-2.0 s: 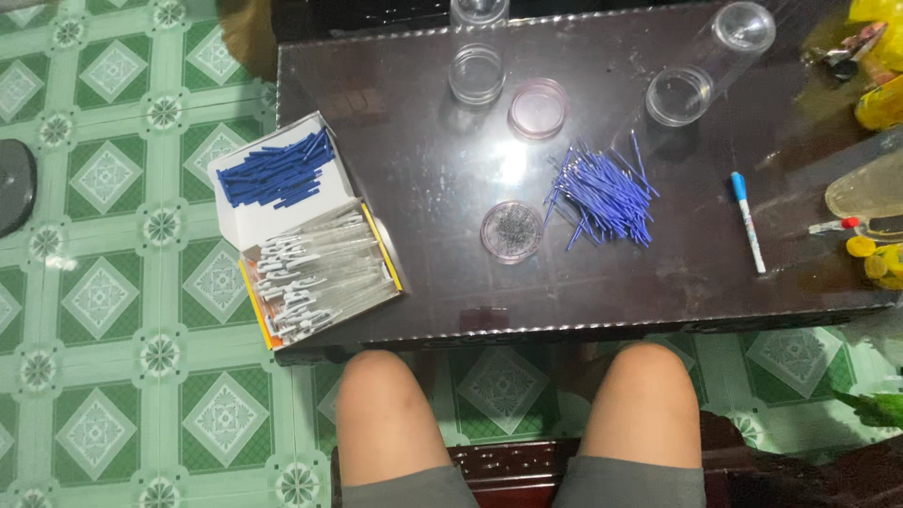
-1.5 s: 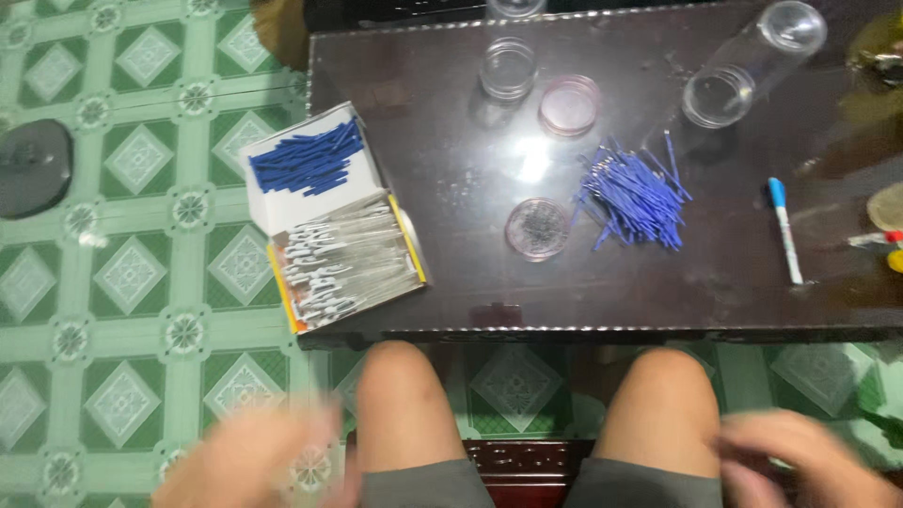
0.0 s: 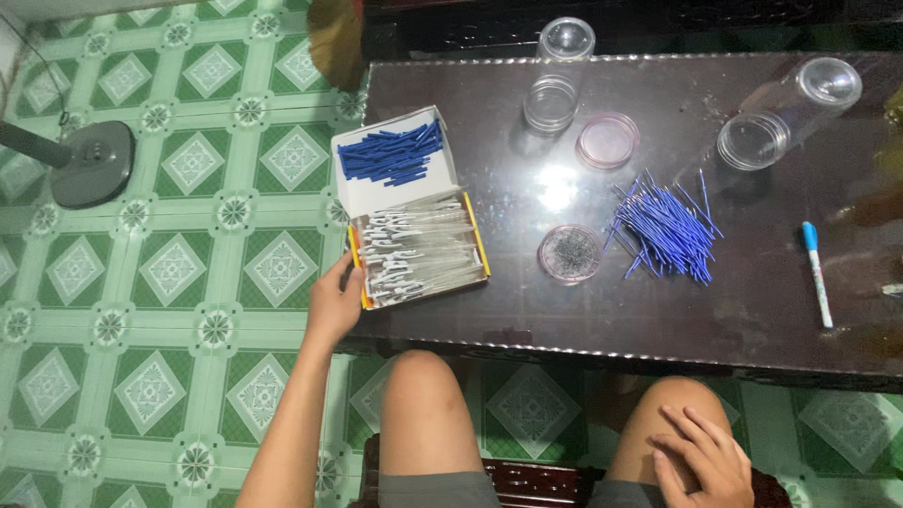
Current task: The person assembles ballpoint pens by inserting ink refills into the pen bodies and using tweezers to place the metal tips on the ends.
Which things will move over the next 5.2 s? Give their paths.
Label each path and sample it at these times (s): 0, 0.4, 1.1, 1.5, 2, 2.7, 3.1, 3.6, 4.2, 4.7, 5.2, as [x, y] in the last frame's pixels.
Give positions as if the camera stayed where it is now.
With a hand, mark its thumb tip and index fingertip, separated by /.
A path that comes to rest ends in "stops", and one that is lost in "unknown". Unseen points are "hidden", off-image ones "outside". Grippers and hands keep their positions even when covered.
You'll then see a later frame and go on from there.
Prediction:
open yellow and white cardboard box of pen parts: [409, 214] [412, 208] [408, 211] [409, 218] [406, 232] [403, 234] [415, 204] [448, 182] [456, 185] stops
left hand: [357, 269]/[358, 249] [361, 267]/[358, 251] [358, 269]/[359, 254] [367, 280]/[364, 265] [387, 297]/[359, 262] [414, 296]/[370, 277] [454, 254]/[408, 250] [495, 229]/[462, 230] [500, 251]/[469, 233] [499, 264]/[472, 236] [501, 264]/[474, 233]
right hand: [661, 444]/[649, 442] [663, 447]/[653, 442] [668, 451]/[658, 446] [668, 451]/[659, 446] [668, 450]/[659, 447] [662, 451]/[655, 446] [663, 449]/[653, 446] [654, 444]/[643, 437] [642, 437]/[634, 431] stops

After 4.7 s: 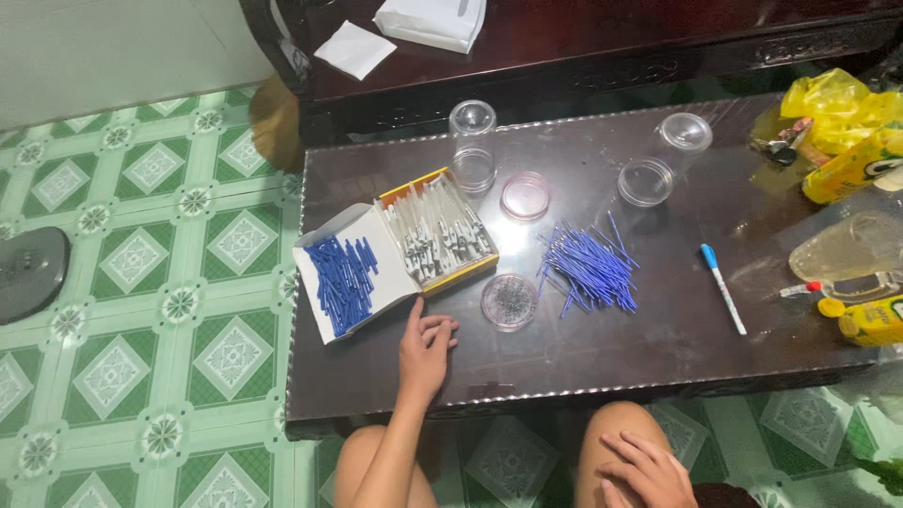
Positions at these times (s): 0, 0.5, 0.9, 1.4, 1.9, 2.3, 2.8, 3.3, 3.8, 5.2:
clear pen barrel with white clip: hidden hidden hidden hidden [465, 227] [492, 223] [455, 284] [480, 287] [461, 287] [480, 309]
blue ink refill: hidden hidden hidden hidden hidden hidden hidden [606, 273] [513, 301] [490, 306]
left hand: [445, 322]/[418, 298] [447, 322]/[419, 296] [447, 320]/[429, 297] [449, 325]/[449, 316] [457, 313]/[456, 319] [467, 307]/[469, 311] [464, 276]/[482, 284] [493, 292]/[491, 301] [486, 286]/[490, 290] [496, 314]/[499, 312]
right hand: [605, 476]/[598, 470] [605, 476]/[596, 473] [603, 473]/[597, 470] [599, 465]/[595, 463] [462, 245]/[472, 239] [477, 217]/[481, 219] [566, 276]/[563, 268] [598, 267]/[596, 270] [511, 302]/[510, 304] [501, 312]/[500, 295]

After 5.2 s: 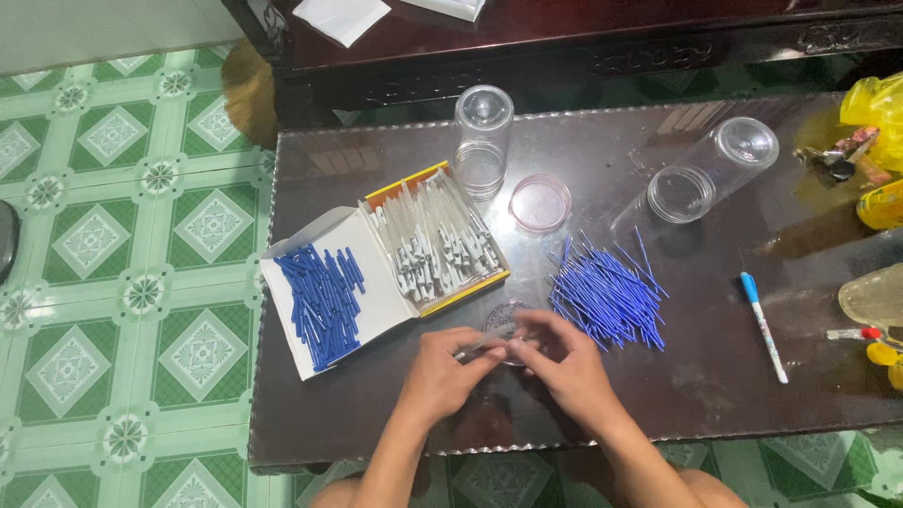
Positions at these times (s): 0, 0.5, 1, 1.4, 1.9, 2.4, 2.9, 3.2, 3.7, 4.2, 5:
clear pen barrel with white clip: [484, 343] [596, 302] [563, 315] [553, 317] [485, 313] [171, 333] [288, 283] [378, 269] [422, 268] [418, 260] [498, 319]
blue ink refill: [497, 340] [492, 346] [490, 354] [493, 351] [489, 375] [264, 322] [357, 307] [448, 331] [479, 333] [482, 330] [501, 320]
blue plastic pen plunger: hidden hidden hidden hidden hidden hidden [438, 337] [489, 380] [517, 380] [521, 384] [541, 355]
left hand: [504, 352]/[507, 347] [501, 352]/[501, 354] [510, 354]/[509, 356] [519, 351]/[507, 336] [486, 338]/[489, 313] [234, 315]/[233, 317] [331, 291]/[327, 286] [426, 301]/[421, 292] [464, 302]/[460, 290] [467, 299]/[462, 288] [546, 352]/[555, 359]
right hand: [510, 348]/[508, 326] [604, 296]/[590, 301] [574, 306]/[562, 310] [558, 308]/[550, 319] [500, 302]/[488, 294] [366, 288]/[379, 279] [450, 353]/[452, 351] [499, 400]/[502, 404] [529, 403]/[534, 409] [535, 407]/[541, 413] [547, 361]/[536, 371]

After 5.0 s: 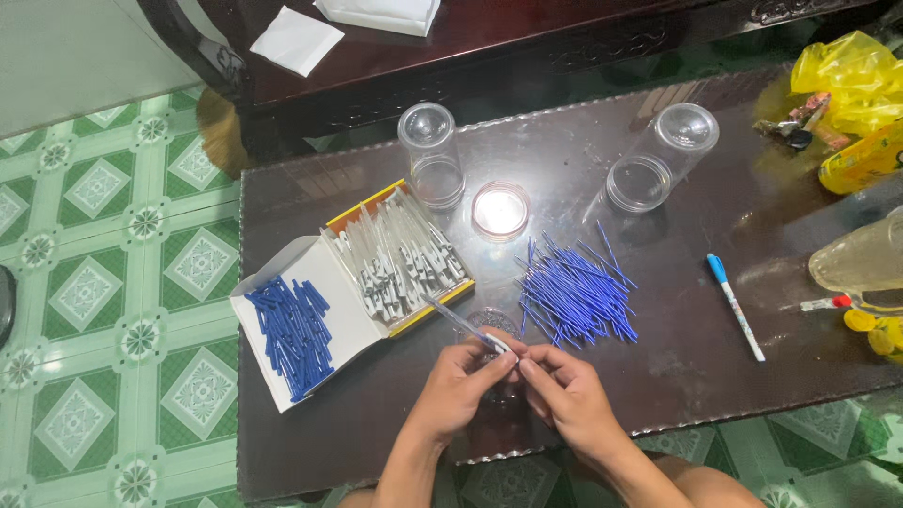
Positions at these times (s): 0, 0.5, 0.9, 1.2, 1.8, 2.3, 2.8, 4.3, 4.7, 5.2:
large clear plastic jar: [662, 157] [662, 157] [662, 157] [673, 169] [704, 230] [686, 224] stops
clear pen barrel with white clip: [468, 326] [498, 329] [459, 305] [461, 283] [467, 288] [502, 308] [771, 283] [664, 226] stops
blue ink refill: [471, 327] [492, 325] [456, 300] [460, 279] [467, 284] hidden hidden hidden hidden hidden
blue plastic pen plunger: [514, 357] [537, 367] hidden hidden hidden hidden hidden hidden hidden hidden
clear pen barrel with white clip: hidden hidden hidden hidden hidden hidden hidden [647, 242] [638, 292] [624, 279]
left hand: [515, 354]/[526, 360] [522, 351]/[523, 338] [469, 317]/[484, 317] [463, 320]/[481, 315] [459, 323]/[476, 313] [499, 342]/[507, 348] [460, 330]/[475, 320] [441, 310]/[440, 306] [537, 333]/[537, 328] [534, 343]/[551, 332]
right hand: [522, 362]/[513, 373] [518, 362]/[513, 337] [655, 165]/[706, 115] [695, 168]/[735, 114] [647, 267]/[708, 233] [594, 330]/[589, 313] [722, 266]/[701, 262] [657, 289]/[666, 264] [632, 315]/[623, 282] [611, 305]/[611, 320]

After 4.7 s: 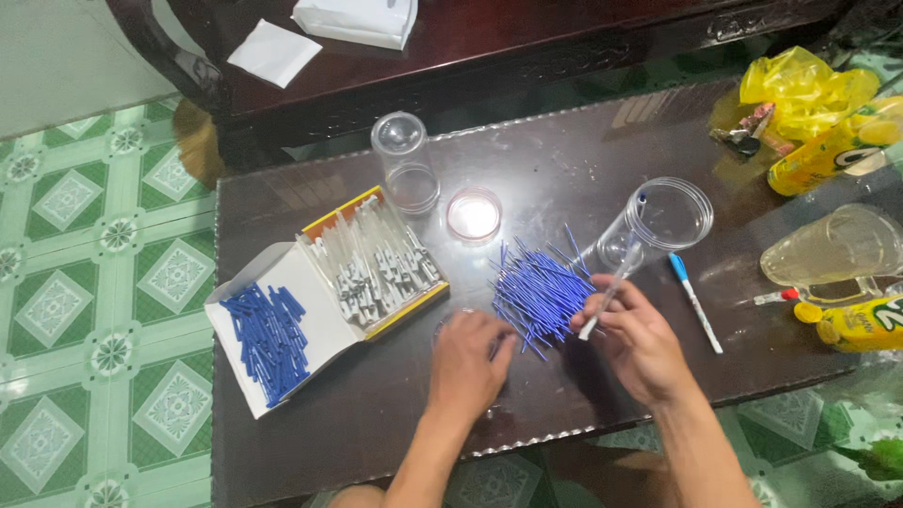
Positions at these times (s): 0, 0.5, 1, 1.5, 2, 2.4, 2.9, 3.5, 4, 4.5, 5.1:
clear pen barrel with white clip: [608, 296] [594, 284] [490, 335] [470, 322] [489, 324] [515, 295] [509, 318] [522, 296] [513, 298] [399, 319] [170, 366]
blue ink refill: hidden [516, 324] [378, 340] [383, 346] [411, 345] [434, 351] [435, 352] [452, 353] [441, 360] hidden hidden
left hand: [511, 338]/[512, 333] [510, 349]/[526, 337] [396, 336]/[407, 333] [385, 349]/[401, 329] [407, 354]/[425, 348] [440, 349]/[453, 350] [452, 347]/[459, 350] [465, 350]/[470, 352] [455, 349]/[459, 357] [361, 338]/[374, 335] [189, 372]/[198, 360]
right hand: [603, 319]/[594, 287] [583, 309]/[583, 324] [475, 338]/[477, 324] [464, 336]/[472, 344] [468, 337]/[466, 329] [480, 320]/[479, 317] [507, 291]/[491, 300] [525, 288]/[522, 285] [508, 295]/[508, 293] [409, 323]/[405, 304] [288, 303]/[298, 300]

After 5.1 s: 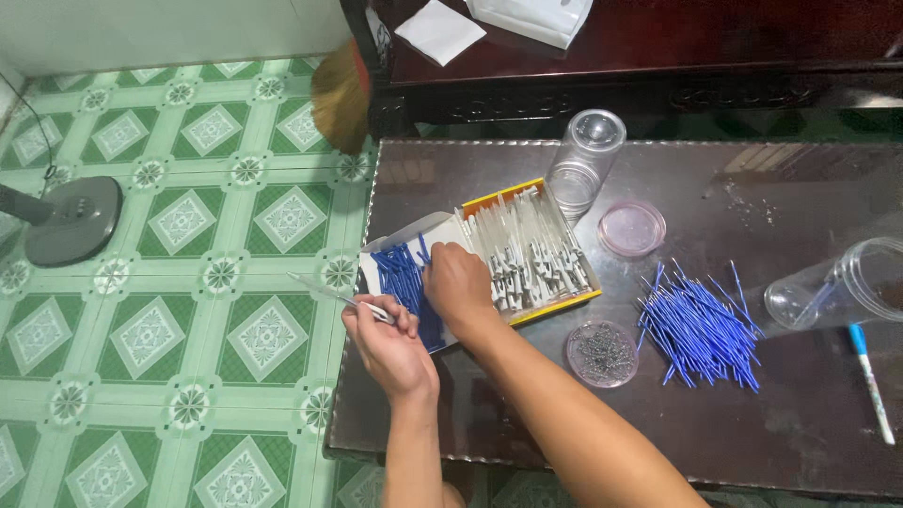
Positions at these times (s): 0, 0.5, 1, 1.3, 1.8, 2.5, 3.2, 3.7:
clear pen barrel with white clip: [346, 298] [473, 284] [577, 307] [597, 306] [600, 309] [593, 309] stops
blue ink refill: hidden hidden [590, 327] [596, 304] [596, 304] [589, 306] stops
blue plastic pen plunger: [425, 253] [551, 354] [604, 354] [629, 348] [636, 356] [639, 353] stops
left hand: [359, 308]/[368, 299] [489, 293]/[496, 299] [576, 302]/[589, 315] [612, 311]/[608, 326] [624, 321]/[619, 338] [624, 323]/[615, 337] [604, 314]/[602, 322] [609, 315]/[620, 324]
right hand: [432, 268]/[440, 268] [558, 368]/[553, 363] [604, 368]/[604, 361] [629, 361]/[632, 356] [639, 363]/[643, 358] [636, 359]/[646, 356] stops

